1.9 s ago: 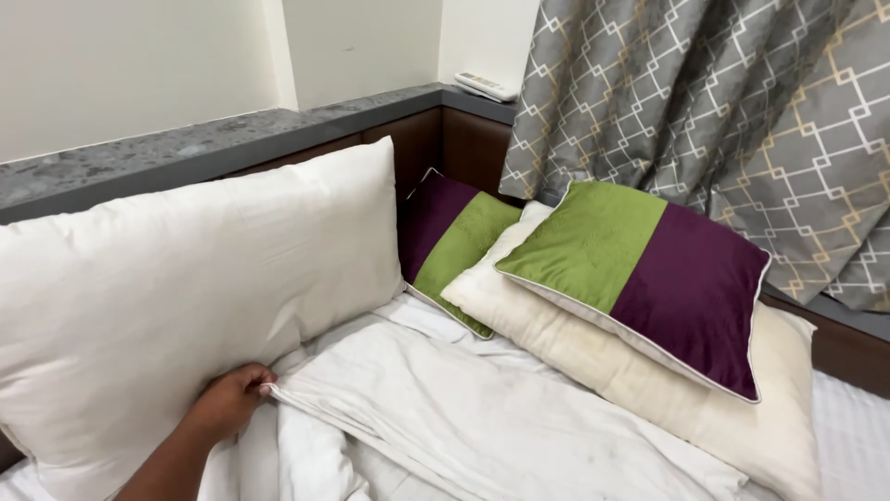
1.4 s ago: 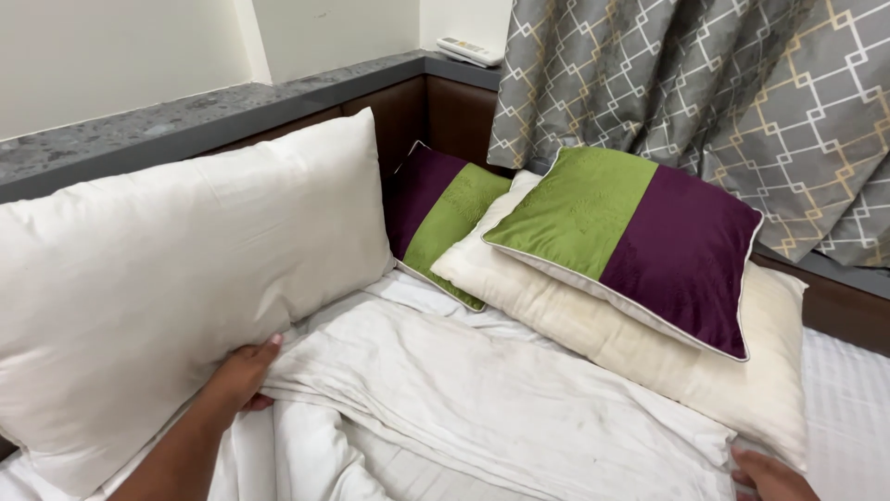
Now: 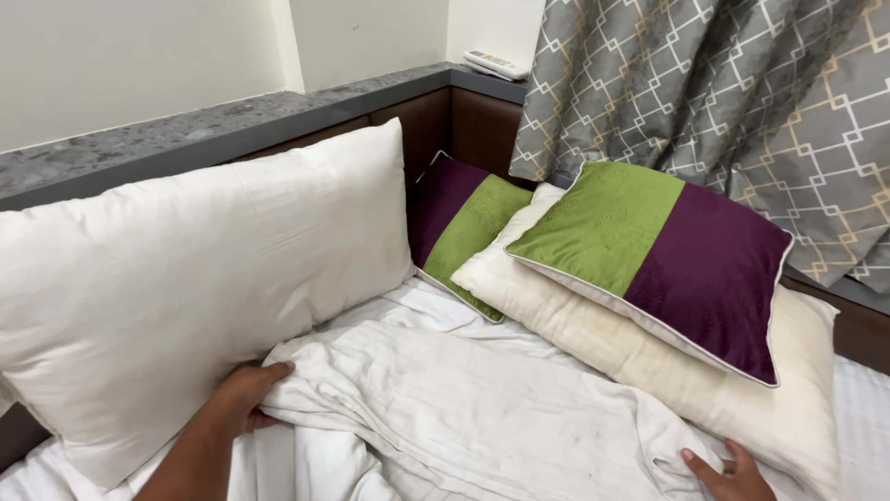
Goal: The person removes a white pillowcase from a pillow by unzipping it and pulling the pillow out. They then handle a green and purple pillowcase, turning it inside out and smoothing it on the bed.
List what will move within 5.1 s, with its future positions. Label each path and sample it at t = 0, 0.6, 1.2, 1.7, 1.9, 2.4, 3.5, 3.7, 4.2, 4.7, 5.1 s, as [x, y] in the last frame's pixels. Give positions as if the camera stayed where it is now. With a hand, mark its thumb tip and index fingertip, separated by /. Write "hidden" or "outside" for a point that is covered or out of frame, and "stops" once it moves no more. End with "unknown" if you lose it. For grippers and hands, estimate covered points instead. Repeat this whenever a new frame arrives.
white pillowcase: [487, 417] [496, 422] [528, 404] [513, 405] [517, 401] [511, 396] [528, 385] [513, 395] [512, 404] [506, 402] [548, 393]
left hand: [291, 366]/[287, 374] [361, 351]/[377, 338] [523, 456]/[528, 450] [448, 399]/[444, 378] [454, 400]/[444, 372] [454, 409]/[445, 376] [444, 396]/[415, 394] [444, 397]/[426, 404] [397, 353]/[383, 353] [444, 344]/[448, 345] [594, 446]/[597, 419]
right hand: [683, 448]/[732, 446] [660, 414]/[685, 394] [542, 434]/[554, 393] [529, 407]/[528, 362] [544, 369]/[544, 371] [534, 390]/[538, 382] [491, 419]/[501, 376] [505, 418]/[515, 377] [640, 430]/[633, 400] [582, 382]/[572, 366] [593, 376]/[593, 362]

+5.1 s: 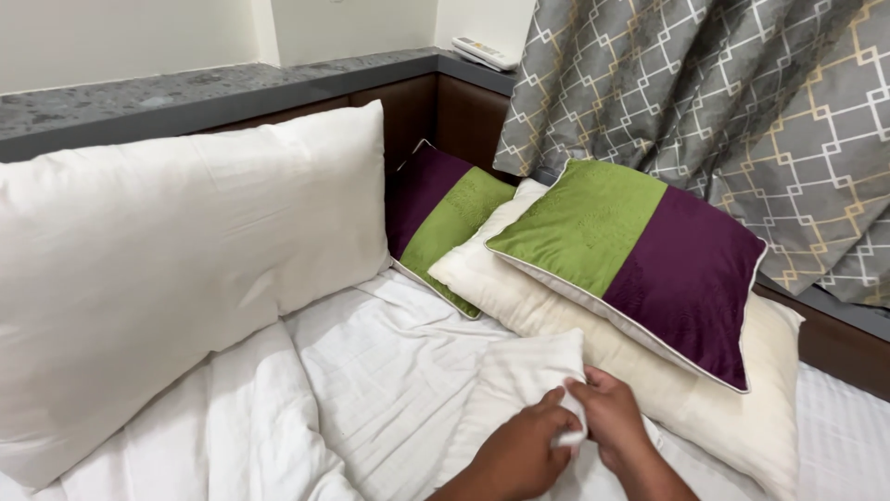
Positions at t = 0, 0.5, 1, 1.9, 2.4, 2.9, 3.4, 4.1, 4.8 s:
white pillowcase: [521, 397] [571, 436] [500, 405] [460, 401] [464, 407] [450, 408] [464, 411] [468, 419] [456, 420]
left hand: [566, 451]/[570, 424] [506, 456]/[471, 447] [426, 359]/[411, 346] [443, 475]/[444, 466] [432, 491]/[441, 484] [405, 426]/[405, 376] [405, 387]/[380, 376] [410, 378]/[400, 368] [416, 372]/[409, 366]
right hand: [567, 379]/[567, 366] [631, 421]/[675, 406] [575, 428]/[605, 400] [560, 396]/[555, 405] [574, 416]/[577, 425] [484, 438]/[495, 387] [507, 409]/[546, 376] [517, 419]/[525, 402] [517, 416]/[521, 399]

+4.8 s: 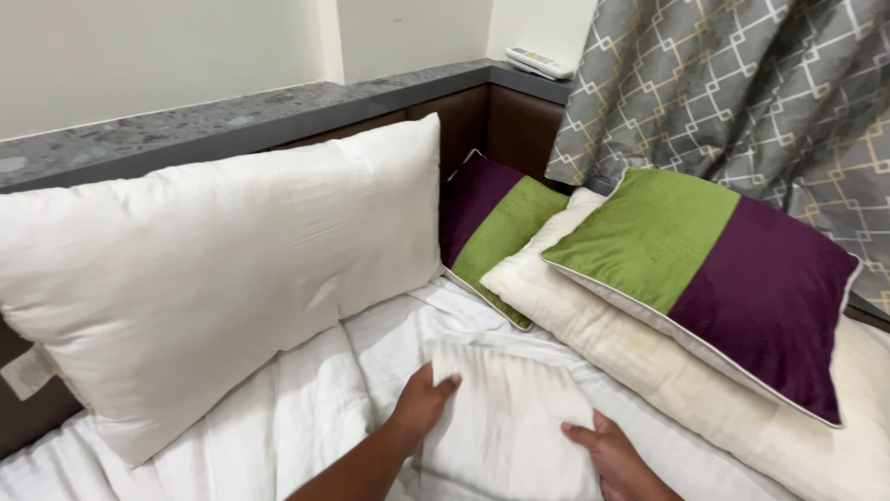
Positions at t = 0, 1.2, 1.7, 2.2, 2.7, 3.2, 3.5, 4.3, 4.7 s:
white pillowcase: [508, 424] [427, 357] [422, 350] [359, 338] stops
green and purple cushion with cream back: [706, 283] [706, 283] [706, 283] [697, 286] [681, 293] [560, 354] [572, 344] [498, 335] [493, 350]
left hand: [458, 375]/[451, 369] [388, 376]/[344, 361] [434, 440]/[425, 380] [429, 442]/[423, 382] [431, 435]/[421, 381] [441, 364]/[415, 335] [455, 403]/[437, 356] [441, 321]/[464, 330] [433, 310]/[419, 319]
right hand: [561, 425]/[565, 408] [482, 358]/[493, 327] [535, 385]/[531, 343] [703, 360]/[802, 325] [715, 367]/[717, 367] [635, 446]/[638, 421] [692, 373]/[657, 377] [507, 409]/[507, 370] [487, 416]/[482, 388]

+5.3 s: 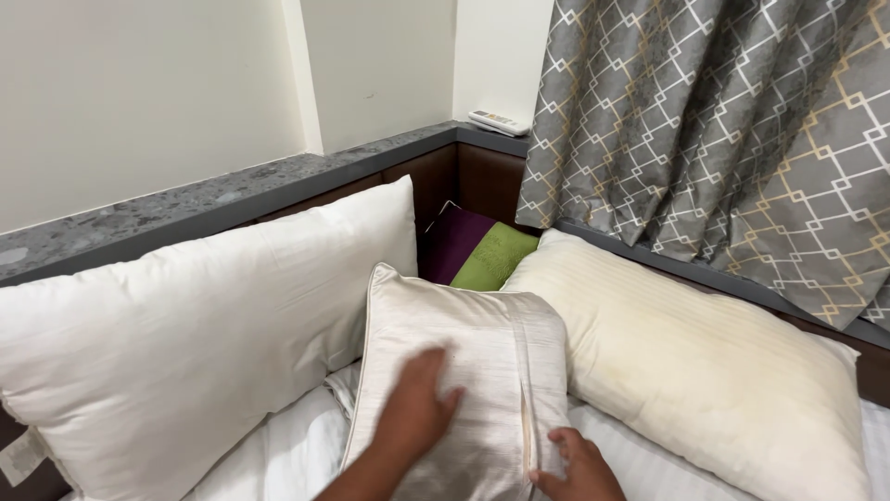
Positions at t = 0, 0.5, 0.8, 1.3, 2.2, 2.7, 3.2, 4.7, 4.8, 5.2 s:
green and purple cushion with cream back: [462, 397] [455, 403] [453, 400] [458, 402] [462, 404] [470, 397] [466, 397] [497, 398] [491, 400] [486, 382]
left hand: [460, 393]/[446, 347] outside/[502, 471] outside/[512, 474] [509, 500]/[514, 482] [522, 444]/[522, 401] [545, 394]/[526, 346] [535, 410]/[511, 386] [487, 477]/[499, 433] [468, 469]/[475, 423] [446, 449]/[447, 406]
right hand: [534, 472]/[551, 431] outside/[541, 467] outside/[539, 458] outside/[535, 462] outside/[522, 474] unknown

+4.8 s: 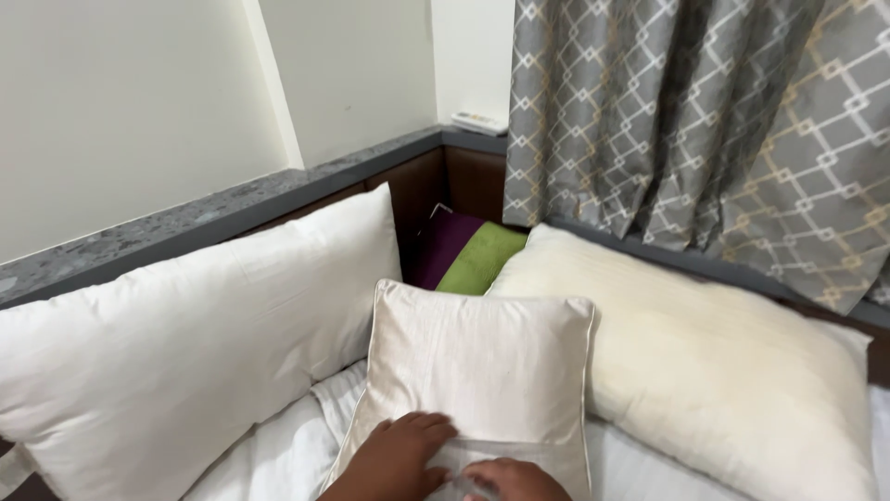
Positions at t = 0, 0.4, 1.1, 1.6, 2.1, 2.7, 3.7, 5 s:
green and purple cushion with cream back: [473, 406] [474, 388] [470, 393] [477, 391] stops
left hand: [447, 478]/[456, 431] [429, 459]/[431, 415] [429, 453]/[426, 409] [436, 440]/[411, 407] [402, 467]/[395, 403] [408, 460]/[397, 404] [442, 451]/[440, 410] [442, 451]/[440, 411]
right hand: outside/[475, 478] [544, 447]/[537, 428] [556, 441]/[558, 434] [558, 424]/[570, 429] [563, 431]/[576, 416] [570, 437]/[572, 435] [574, 438]/[577, 433] [584, 433]/[577, 432]

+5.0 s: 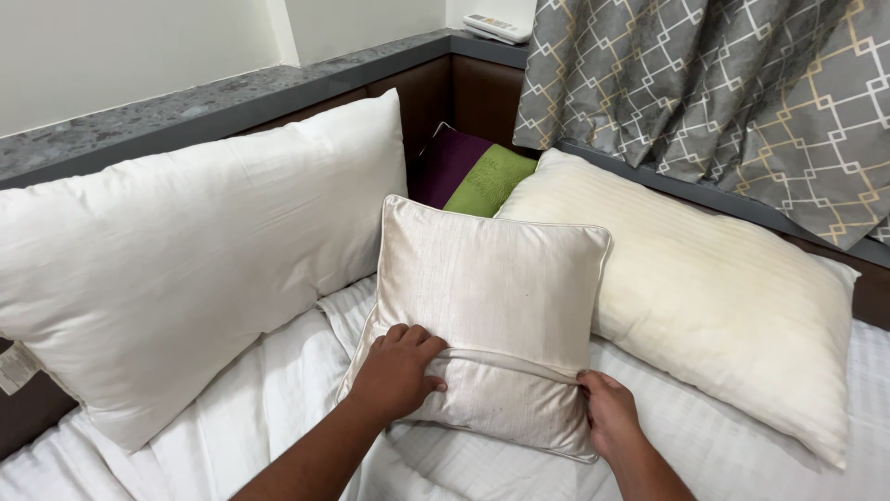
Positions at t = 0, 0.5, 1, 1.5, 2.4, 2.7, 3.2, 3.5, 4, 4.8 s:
left hand: [445, 388]/[443, 349] [445, 388]/[445, 348] [444, 389]/[444, 349] [443, 387]/[444, 349] [444, 379]/[467, 370] [440, 380]/[479, 357] [438, 381]/[479, 360] [437, 382]/[475, 357] [439, 383]/[481, 370] [468, 411]/[501, 383]
right hand: [581, 375]/[573, 374] [578, 373]/[584, 374] [570, 378]/[572, 379] [563, 374]/[562, 368] [571, 378]/[576, 372] [567, 382]/[570, 377] [559, 377]/[562, 371] [556, 378]/[551, 373] [557, 375]/[552, 368] [543, 380]/[537, 370]

